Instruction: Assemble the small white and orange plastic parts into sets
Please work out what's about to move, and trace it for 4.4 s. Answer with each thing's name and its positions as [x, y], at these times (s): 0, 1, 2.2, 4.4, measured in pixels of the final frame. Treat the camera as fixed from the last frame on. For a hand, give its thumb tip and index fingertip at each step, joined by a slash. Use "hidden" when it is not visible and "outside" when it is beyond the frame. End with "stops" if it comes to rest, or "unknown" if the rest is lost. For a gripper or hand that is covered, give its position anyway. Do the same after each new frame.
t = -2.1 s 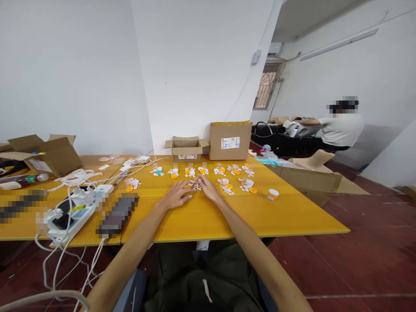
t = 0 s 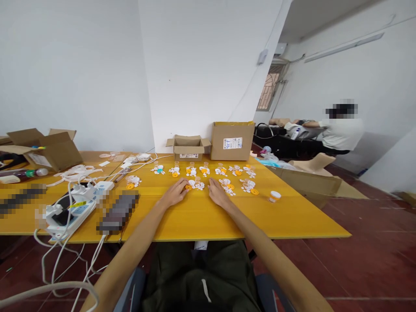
white round plastic cap: [192, 183] [190, 182] [192, 183] [149, 187]
flat orange plastic disc: [188, 187] [190, 188] hidden [155, 191]
pile of small white gears: [200, 186] [194, 187] hidden [160, 187]
left hand: [187, 190]/[191, 188] [181, 184]/[187, 181] [184, 187]/[187, 188] [175, 174]/[176, 169]
right hand: [207, 187]/[203, 181] [184, 192]/[186, 178] [189, 185]/[190, 183] [171, 174]/[167, 176]

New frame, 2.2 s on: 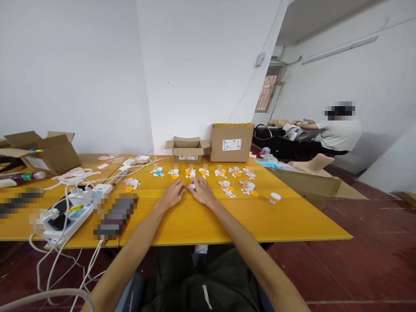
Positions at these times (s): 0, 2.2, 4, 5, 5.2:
white round plastic cap: [192, 185] [148, 189] stops
white and orange gear assembly: [275, 198] [275, 198] [268, 199] [189, 186] [188, 185]
left hand: [183, 190]/[186, 190] [175, 176]/[175, 171] [177, 190]/[181, 189] [191, 188]/[194, 184] [191, 186]/[193, 185]
right hand: [188, 187]/[190, 185] [170, 176]/[167, 179] [258, 198]/[261, 190] [186, 192]/[189, 183] [187, 189]/[188, 188]

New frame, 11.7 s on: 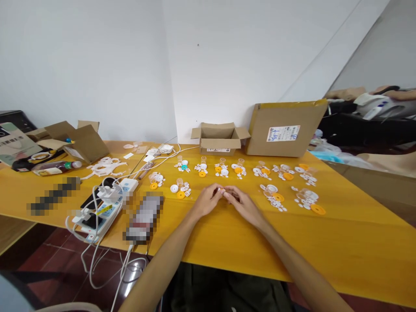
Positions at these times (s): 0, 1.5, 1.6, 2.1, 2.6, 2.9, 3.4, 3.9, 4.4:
white and orange gear assembly: [221, 192] [214, 188] [213, 188] [216, 192] [219, 194] [221, 197] stops
left hand: [224, 190]/[226, 193] [222, 186]/[221, 189] [222, 188]/[220, 189] [224, 197]/[218, 191] [227, 202]/[219, 193] [228, 205]/[221, 196] stops
right hand: [223, 193]/[220, 192] [236, 189]/[233, 182] [237, 190]/[233, 182] [230, 187]/[227, 183] [224, 194]/[221, 192] [222, 197]/[220, 198] stops

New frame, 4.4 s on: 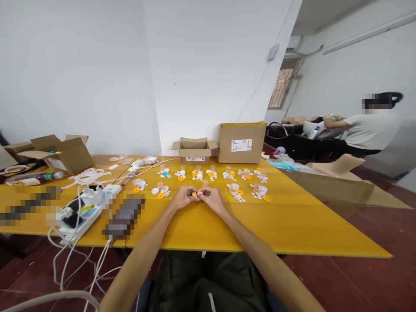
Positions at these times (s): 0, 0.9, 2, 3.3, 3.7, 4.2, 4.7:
left hand: [202, 200]/[199, 196] [197, 198]/[193, 191] [199, 190]/[196, 189] stops
right hand: [198, 195]/[196, 195] [199, 189]/[198, 186] [197, 190]/[197, 193] [197, 187]/[198, 197] stops

